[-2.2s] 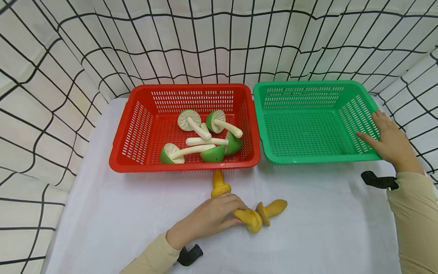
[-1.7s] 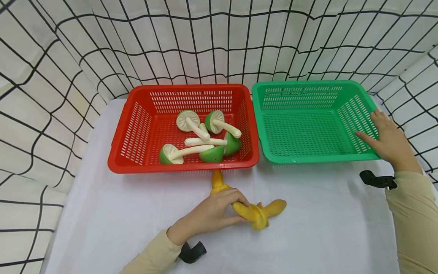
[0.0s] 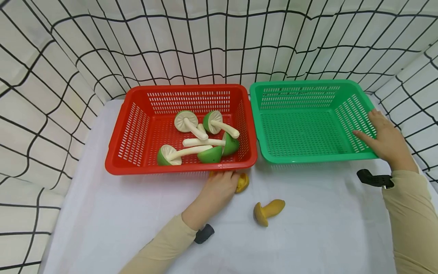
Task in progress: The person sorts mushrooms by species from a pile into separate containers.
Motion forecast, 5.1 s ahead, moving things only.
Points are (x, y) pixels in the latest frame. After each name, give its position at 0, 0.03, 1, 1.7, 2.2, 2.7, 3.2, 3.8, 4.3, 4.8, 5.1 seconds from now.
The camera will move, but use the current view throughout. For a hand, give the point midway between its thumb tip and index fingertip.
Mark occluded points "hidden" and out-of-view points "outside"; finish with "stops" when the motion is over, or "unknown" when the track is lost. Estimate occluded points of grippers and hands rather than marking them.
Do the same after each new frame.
bright yellow toy mushroom: (240, 183) (240, 183) (256, 190) (273, 163) (284, 147) (281, 145) (277, 147) (274, 151) stops
left hand: (226, 178) (226, 179) (243, 188) (261, 164) (271, 147) (271, 144) (271, 146) (270, 149) (262, 177) (257, 206) (256, 213)

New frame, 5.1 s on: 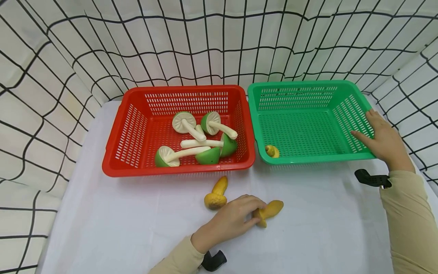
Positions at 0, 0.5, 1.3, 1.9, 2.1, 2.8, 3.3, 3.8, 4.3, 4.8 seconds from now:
yellow toy mushroom with brown cap: (268, 212) (268, 212) (266, 209) (264, 208) (264, 208) (268, 207) (268, 196) (274, 194) (275, 188) (278, 182)
left hand: (255, 214) (255, 216) (251, 215) (252, 214) (252, 215) (256, 213) (256, 202) (260, 200) (262, 194) (267, 189)

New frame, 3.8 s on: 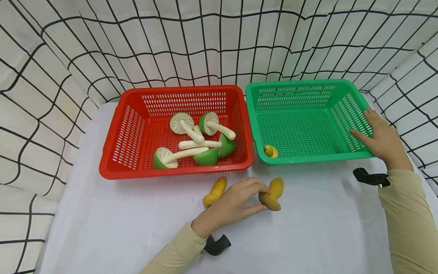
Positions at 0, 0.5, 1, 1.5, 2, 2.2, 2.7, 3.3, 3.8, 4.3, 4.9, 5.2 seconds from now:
yellow toy mushroom with brown cap: (272, 195) (274, 189) (277, 183) (281, 184) (281, 162) (281, 155) (280, 147) (283, 118) stops
left hand: (259, 200) (261, 195) (266, 190) (271, 191) (271, 168) (272, 160) (273, 149) (273, 148) (269, 150) (258, 161) (239, 190) (229, 198)

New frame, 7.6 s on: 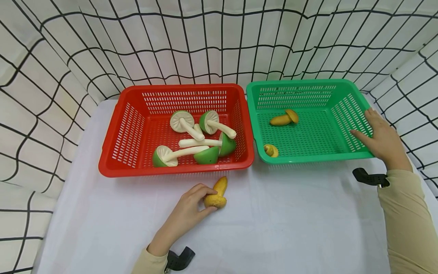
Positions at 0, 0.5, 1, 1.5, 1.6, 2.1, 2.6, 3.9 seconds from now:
yellow toy mushroom with ochre cap: (217, 194) (218, 195) (219, 195) (222, 195) (224, 194) (233, 192) (244, 188) (259, 172)
left hand: (209, 202) (210, 202) (211, 203) (213, 203) (215, 203) (222, 201) (232, 198) (245, 183)

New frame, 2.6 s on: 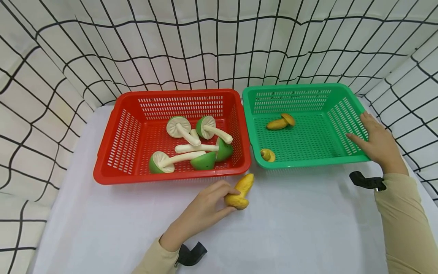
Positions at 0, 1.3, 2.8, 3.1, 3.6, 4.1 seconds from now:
yellow toy mushroom with ochre cap: (240, 193) (254, 176) (272, 146) (274, 145) (275, 152) (289, 129)
left hand: (229, 203) (242, 188) (262, 153) (266, 152) stops

